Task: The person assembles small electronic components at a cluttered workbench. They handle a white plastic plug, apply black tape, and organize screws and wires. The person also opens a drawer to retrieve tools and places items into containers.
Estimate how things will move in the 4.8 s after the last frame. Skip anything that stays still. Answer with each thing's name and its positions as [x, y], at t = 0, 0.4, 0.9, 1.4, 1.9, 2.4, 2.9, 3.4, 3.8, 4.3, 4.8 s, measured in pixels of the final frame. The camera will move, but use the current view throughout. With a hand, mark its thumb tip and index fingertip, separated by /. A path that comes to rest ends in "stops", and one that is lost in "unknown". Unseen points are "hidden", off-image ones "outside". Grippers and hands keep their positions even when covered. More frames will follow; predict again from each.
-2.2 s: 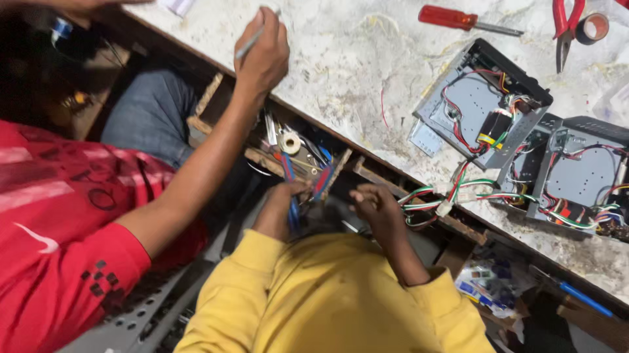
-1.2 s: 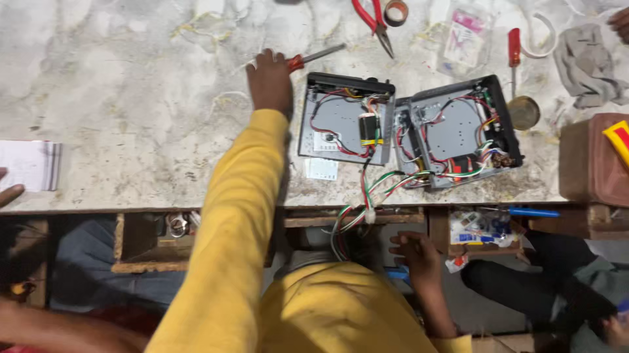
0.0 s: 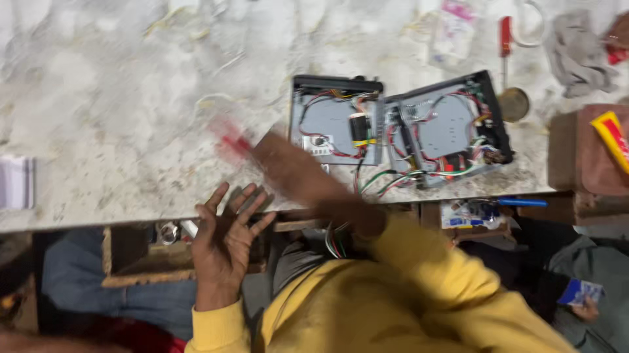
red-handled pliers: [238, 145] [171, 255] hidden hidden hidden hidden hidden hidden hidden hidden [198, 253]
slim red-handled screwdriver: [505, 45] [505, 45] [509, 42] [290, 123] hidden hidden hidden hidden hidden hidden hidden
yellow and red glue tube: [614, 140] [614, 140] [614, 140] [614, 140] [614, 140] [616, 140] [587, 129] [472, 178] [486, 186] [312, 276] [225, 309]
small red plastic part: [616, 55] [616, 55] [616, 55] [616, 55] [616, 55] [616, 55] [616, 55] [611, 47] outside [356, 241] hidden
left hand: [196, 212]/[225, 188] [189, 237]/[207, 234] unknown
right hand: [261, 166]/[257, 162] [407, 157]/[401, 139] [513, 46]/[518, 46] [329, 172]/[320, 163] [557, 140]/[564, 132] [614, 156]/outside outside [603, 53]/[625, 43] outside [367, 238]/[363, 228] [279, 275]/[277, 266]

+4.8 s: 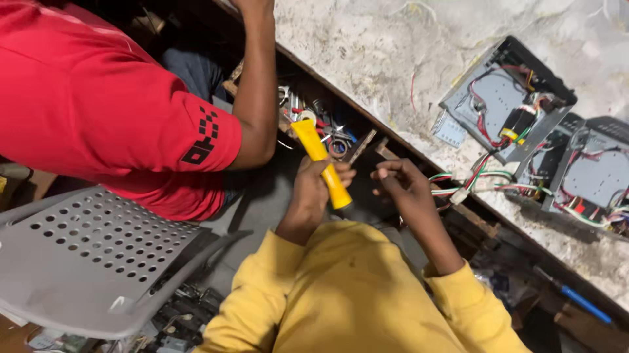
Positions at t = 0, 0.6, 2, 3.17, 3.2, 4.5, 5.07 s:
yellow and red glue tube: [321, 163] [338, 153] [430, 77] stops
small perforated metal plate: [450, 129] [450, 129] [450, 129] [348, 135] [351, 134] [401, 82] [401, 82]
left hand: [326, 156]/[330, 153] [353, 152]/[337, 146] [391, 135]/[389, 131] [333, 121]/[332, 121] [336, 122]/[335, 122] outside [345, 145]/[342, 135]
right hand: [381, 173]/[378, 168] [374, 193]/[369, 200] [417, 180]/[398, 179] [432, 228]/[420, 228] [430, 229]/[418, 229] [488, 303]/[479, 300] [460, 234]/[459, 230]

